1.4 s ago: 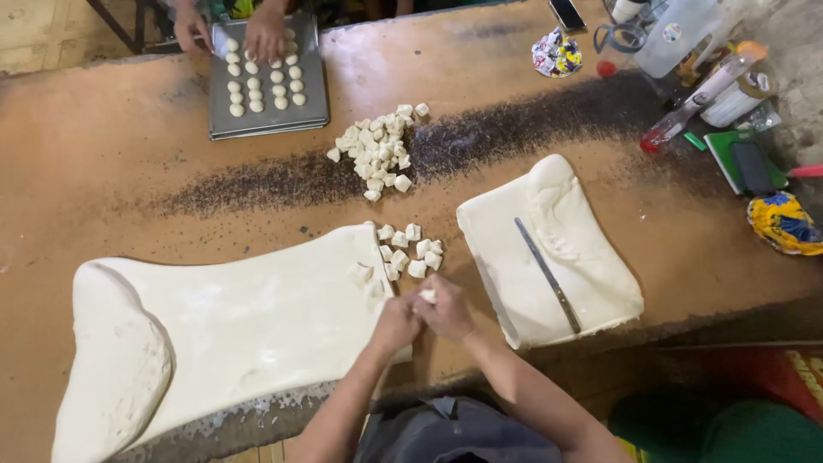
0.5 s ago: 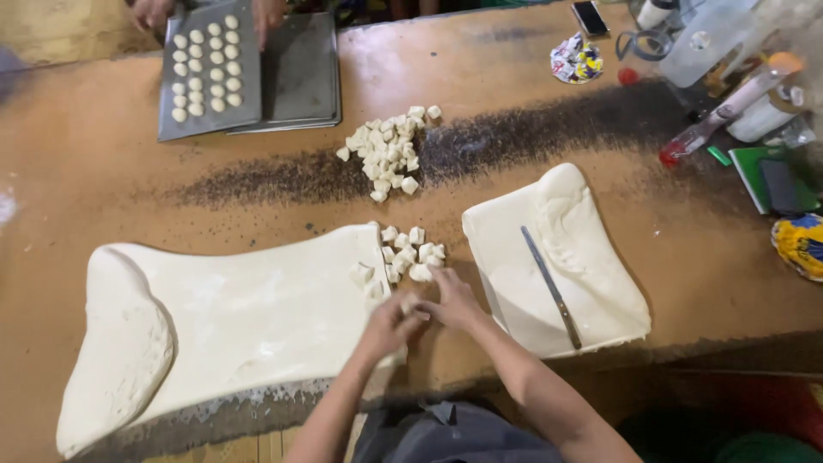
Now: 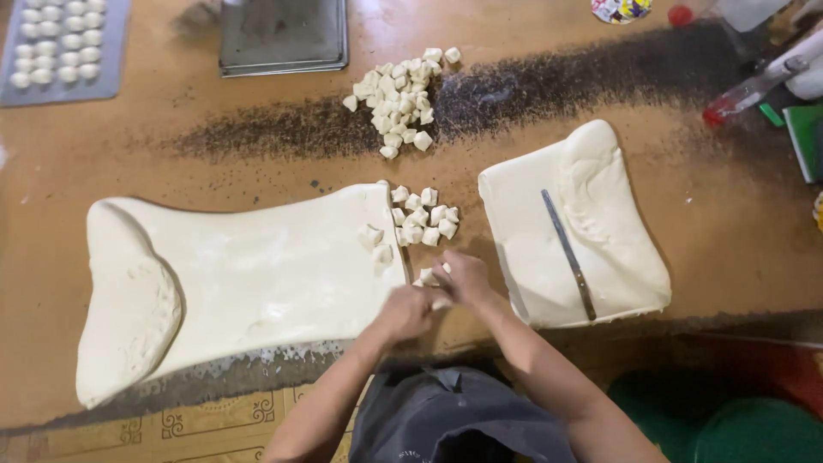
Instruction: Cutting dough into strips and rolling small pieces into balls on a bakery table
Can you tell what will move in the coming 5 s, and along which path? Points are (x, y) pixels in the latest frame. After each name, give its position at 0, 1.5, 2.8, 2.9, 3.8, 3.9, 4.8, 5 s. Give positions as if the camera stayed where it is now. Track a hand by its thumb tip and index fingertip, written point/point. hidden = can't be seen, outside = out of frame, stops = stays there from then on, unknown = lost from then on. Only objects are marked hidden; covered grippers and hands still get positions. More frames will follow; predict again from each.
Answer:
long knife with dark handle: (568, 255) (565, 238) (377, 185) (378, 182) (392, 281) (374, 231) (410, 371) (371, 240)
bunch of small dough pieces: (423, 216) (406, 138) hidden hidden hidden hidden hidden hidden
left hand: (441, 312)/(451, 305) (410, 154)/(398, 143) (315, 334)/(316, 330) (315, 338)/(318, 332) (288, 356)/(287, 342) (283, 362)/(284, 342) (289, 345)/(286, 345) (283, 354)/(286, 343)
right hand: (429, 265)/(441, 267) (549, 276)/(572, 262) (382, 223)/(380, 190) (385, 227)/(382, 194) (390, 342)/(389, 303) (372, 275)/(369, 236) (421, 436)/(417, 396) (371, 301)/(369, 260)

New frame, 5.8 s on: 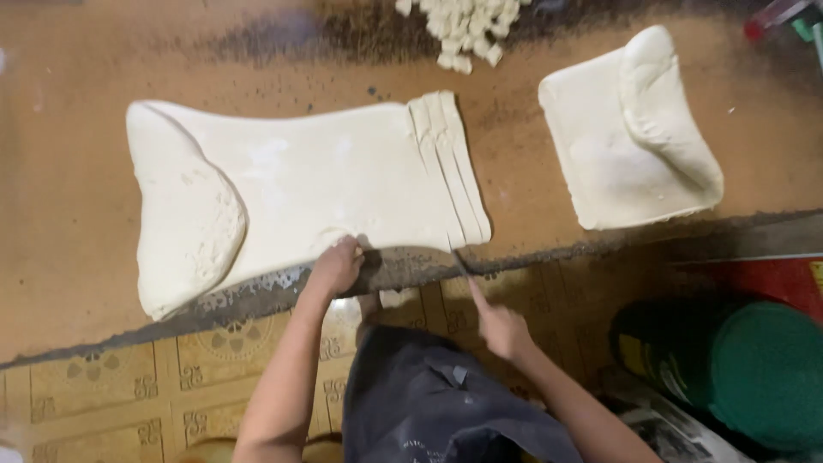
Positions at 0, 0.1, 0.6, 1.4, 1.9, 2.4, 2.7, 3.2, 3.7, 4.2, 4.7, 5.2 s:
long knife with dark handle: (467, 274) (465, 299) (397, 105) (460, 311) (626, 151) stops
long dough strip: hidden hidden hidden (421, 183) (421, 183) (423, 193) (454, 174) (548, 185) (499, 185) (470, 199) (467, 201) (482, 202)
left hand: (361, 258)/(359, 252) (361, 255)/(358, 253) (358, 263)/(357, 258) (395, 284)/(378, 275) (387, 207)/(386, 207) (416, 198)/(411, 169) (447, 208)/(403, 175) (517, 209)/(509, 164) (552, 149)/(544, 123) (540, 176)/(534, 177) (524, 186)/(530, 136) (562, 208)/(572, 207)
right hand: (488, 330)/(469, 281) (498, 355)/(480, 310) (401, 142)/(396, 111) (492, 355)/(486, 324) (542, 153)/(566, 122) (398, 129)/(401, 118) (471, 166)/(480, 160) (594, 178)/(616, 165) (567, 141)/(532, 120) (539, 156)/(543, 150) (535, 174)/(543, 124) (522, 170)/(534, 167)

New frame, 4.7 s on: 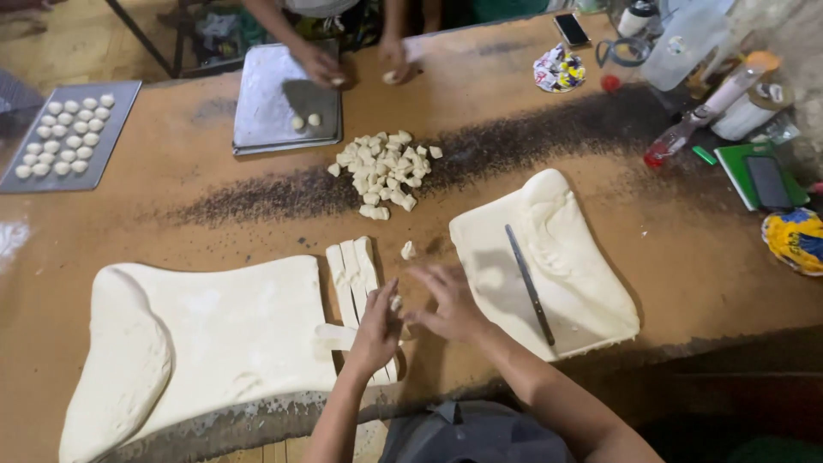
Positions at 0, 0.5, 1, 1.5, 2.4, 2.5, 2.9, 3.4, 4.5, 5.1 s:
long dough strip: (354, 337) (374, 335) (364, 334) (355, 332) (346, 331) (347, 332) (356, 332) (344, 326) (386, 302) (384, 295)
left hand: (397, 325)/(396, 280) (434, 345)/(444, 344) (423, 320)/(418, 326) (408, 302)/(418, 293) (405, 322)/(404, 312) (389, 319)/(398, 267) (412, 330)/(417, 333) (391, 314)/(381, 324) (391, 305)/(395, 280) (384, 302)/(393, 270)
right hand: (400, 316)/(402, 271) (429, 296)/(445, 292) (416, 288)/(428, 291) (398, 304)/(401, 289) (407, 309)/(417, 268) (397, 321)/(401, 302) (403, 294)/(419, 287) (379, 290)/(393, 289) (383, 302)/(381, 292) (375, 298)/(374, 287)

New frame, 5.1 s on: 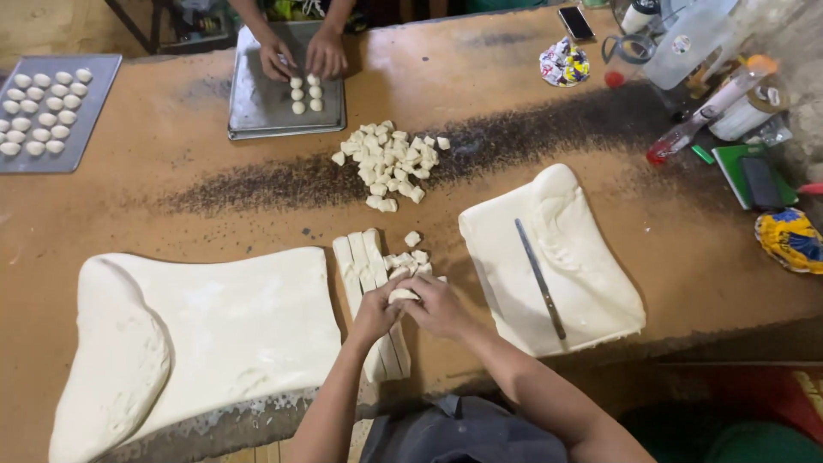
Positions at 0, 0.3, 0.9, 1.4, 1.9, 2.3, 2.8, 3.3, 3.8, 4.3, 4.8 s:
long dough strip: (401, 296) (417, 322) (425, 332) (416, 311) (413, 296) (422, 288) (440, 320) (423, 297) hidden hidden hidden
bunch of small dough pieces: (411, 260) (411, 260) (411, 260) (411, 260) (411, 260) (411, 260) (411, 260) (411, 260) (418, 267) (449, 120) (450, 118)
left hand: (403, 304)/(412, 271) (439, 319)/(443, 315) (442, 328)/(441, 336) (424, 317)/(419, 325) (410, 304)/(418, 278) (432, 295)/(427, 274) (467, 313)/(462, 317) (429, 310)/(417, 316) (407, 277)/(402, 260) (415, 209)/(391, 196) (362, 350)/(363, 332)
right hand: (397, 300)/(396, 288) (422, 281)/(439, 271) (426, 287)/(441, 280) (410, 291)/(421, 289) (410, 303)/(409, 285) (431, 292)/(431, 261) (432, 286)/(444, 276) (413, 286)/(422, 288) (425, 300)/(429, 244) (427, 179)/(448, 146) (328, 237)/(342, 230)

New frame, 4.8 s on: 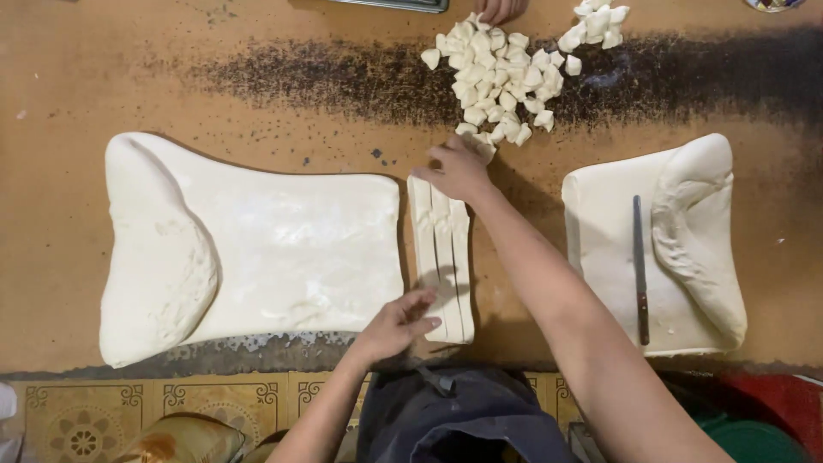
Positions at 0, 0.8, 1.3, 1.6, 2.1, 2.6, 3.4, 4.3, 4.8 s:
long dough strip: (426, 255) (505, 283) (477, 295) (456, 293) (423, 275) (446, 284) (434, 279) (437, 276) (428, 274)
left hand: (442, 326)/(440, 298) (428, 311)/(427, 284) (518, 316)/(521, 321) (532, 298)/(522, 294) (489, 309)/(488, 294) (519, 320)/(506, 325) (488, 293)/(533, 250) (515, 293)/(501, 295) (506, 279)/(507, 277)
right hand: (412, 172)/(424, 160) (617, 314)/(641, 321) (613, 355)/(597, 349) (550, 316)/(558, 290) (491, 295)/(508, 259) (528, 269)/(537, 274) (489, 294)/(505, 280) (519, 257)/(533, 270) (483, 268)/(491, 256)

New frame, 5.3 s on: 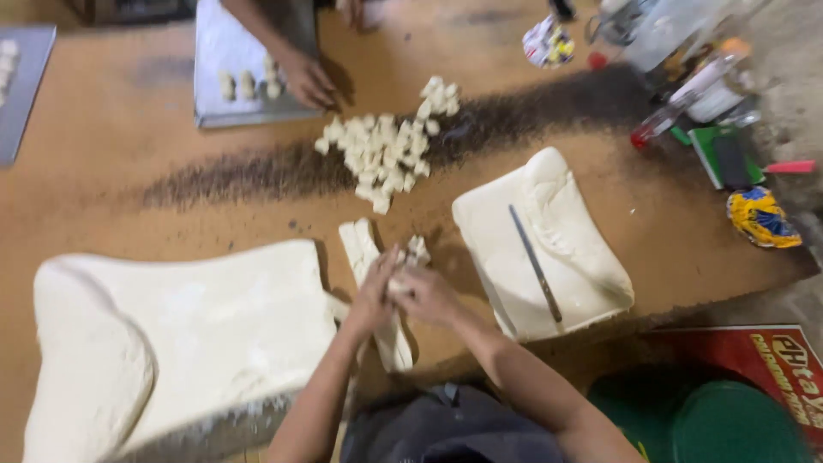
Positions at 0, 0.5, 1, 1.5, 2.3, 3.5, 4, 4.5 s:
long dough strip: (360, 305) (362, 302) (369, 304) (377, 307) (388, 277) (395, 284) (412, 309) (404, 283)
left hand: (392, 297)/(400, 243) (381, 304)/(393, 267) (407, 299)/(410, 295) (415, 303)/(411, 299) (383, 304)/(385, 261) (403, 302)/(399, 263) (424, 308)/(426, 309) (409, 301)/(410, 301)
right hand: (389, 291)/(391, 284) (393, 295)/(389, 257) (403, 274)/(409, 251) (397, 264)/(417, 261) (398, 292)/(400, 264) (409, 287)/(413, 248) (404, 275)/(419, 273) (389, 283)/(397, 276)

